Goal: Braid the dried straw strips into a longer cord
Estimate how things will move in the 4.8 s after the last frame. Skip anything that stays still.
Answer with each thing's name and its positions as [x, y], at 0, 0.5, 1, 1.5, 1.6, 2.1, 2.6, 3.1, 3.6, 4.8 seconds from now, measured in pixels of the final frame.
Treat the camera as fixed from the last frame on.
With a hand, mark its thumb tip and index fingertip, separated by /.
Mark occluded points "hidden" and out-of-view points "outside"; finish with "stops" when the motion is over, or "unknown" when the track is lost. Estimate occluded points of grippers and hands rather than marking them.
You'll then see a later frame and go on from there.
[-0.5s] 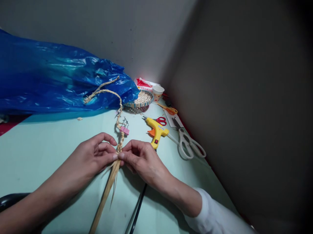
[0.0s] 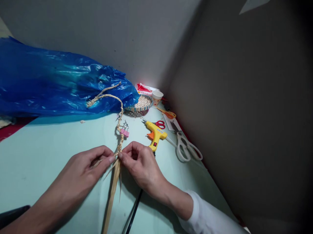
left hand: [119, 156]/[114, 165] [111, 170]/[120, 173] [115, 181]/[124, 169] [129, 148]/[125, 154] [128, 152]/[124, 156] [129, 155]/[126, 156] [124, 150]/[121, 156] [124, 150]/[124, 154] [122, 153]/[119, 152] [120, 148]/[119, 149]
right hand: [118, 154]/[122, 159] [109, 151]/[117, 158] [111, 155]/[118, 157] [115, 145]/[122, 157] [114, 147]/[123, 158] [120, 151]/[122, 157] [128, 148]/[125, 155] [126, 150]/[126, 152] [113, 158]/[122, 158] [123, 160]/[122, 157]

